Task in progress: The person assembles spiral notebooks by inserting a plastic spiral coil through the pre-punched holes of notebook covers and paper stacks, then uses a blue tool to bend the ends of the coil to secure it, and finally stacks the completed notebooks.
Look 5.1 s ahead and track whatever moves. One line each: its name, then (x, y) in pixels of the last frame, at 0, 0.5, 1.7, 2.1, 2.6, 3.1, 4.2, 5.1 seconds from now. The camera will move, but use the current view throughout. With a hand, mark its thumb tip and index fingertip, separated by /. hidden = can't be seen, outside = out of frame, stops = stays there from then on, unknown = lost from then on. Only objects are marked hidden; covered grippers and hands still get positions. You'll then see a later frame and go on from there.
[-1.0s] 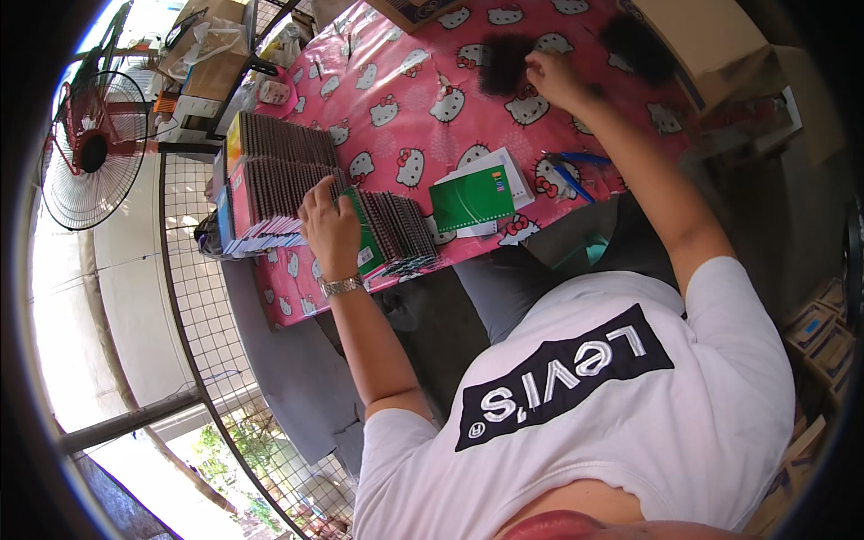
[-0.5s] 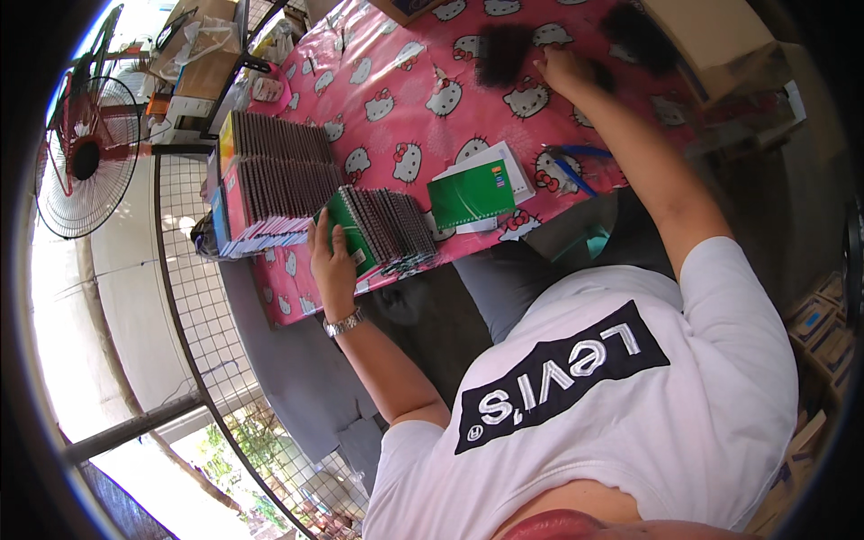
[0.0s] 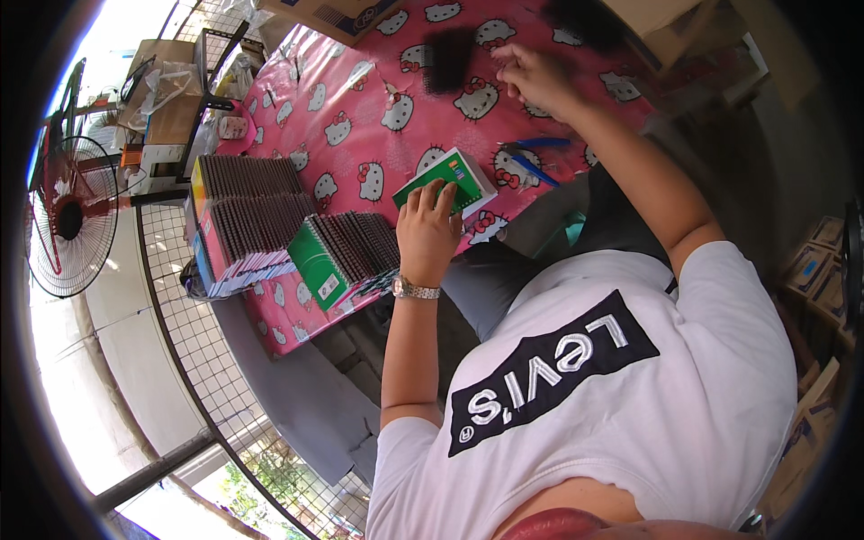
black spiral coil: hidden hidden (482, 184) (477, 186) (471, 188) (464, 190) (469, 198) (461, 200)
dark green pad: (545, 71) (545, 71) (545, 71) (545, 71) (545, 71) (545, 71) (545, 75) (467, 169)
left hand: (456, 214)/(452, 185) (449, 209)/(449, 181) (441, 204)/(436, 185) (444, 191)/(438, 175) (450, 197)/(440, 184) (452, 197)/(442, 186) (464, 204)/(455, 190) (464, 207)/(442, 192)
right hand: (503, 75)/(492, 61) (496, 190)/(481, 178) (486, 173)/(479, 167) (478, 192)/(475, 145) (471, 222)/(459, 169) (485, 175)/(457, 177) (538, 96)/(517, 74) (481, 189)/(462, 184)

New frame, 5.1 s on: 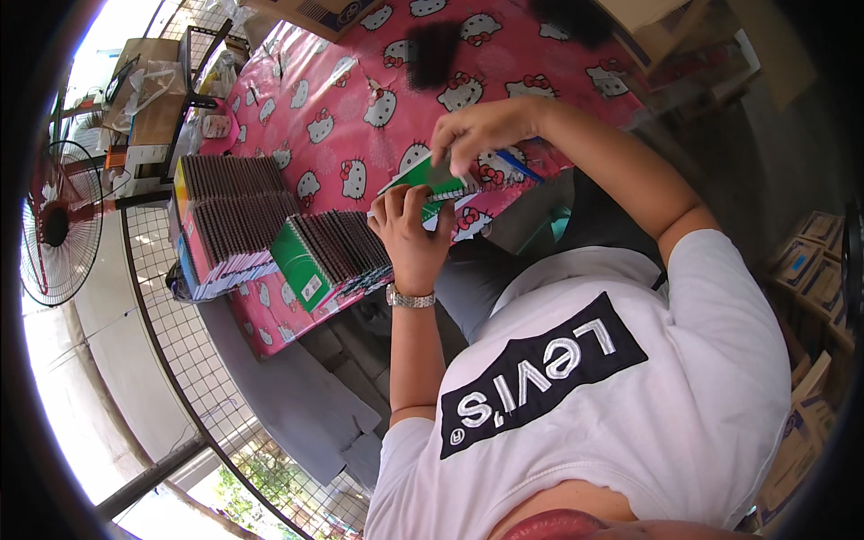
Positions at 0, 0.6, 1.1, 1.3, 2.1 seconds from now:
green-covered notebook: (425, 184) (428, 189) (422, 185) (415, 171) (421, 163)
black spiral coil: (444, 196) (433, 193) (426, 186) (416, 173) (423, 158)
dark green pad: (450, 165) (430, 165) (409, 179) (494, 78) (473, 96)
blue-handled pliers: (516, 162) (516, 162) (516, 162) (516, 162) (414, 249)
left hand: (447, 203)/(424, 188) (419, 203)/(402, 189) (406, 201)/(395, 191) (398, 198)/(389, 189) (410, 201)/(400, 189)
right hand: (464, 185)/(445, 180) (436, 179)/(424, 176) (424, 167)/(421, 159) (488, 96)/(480, 65) (451, 229)/(426, 195)

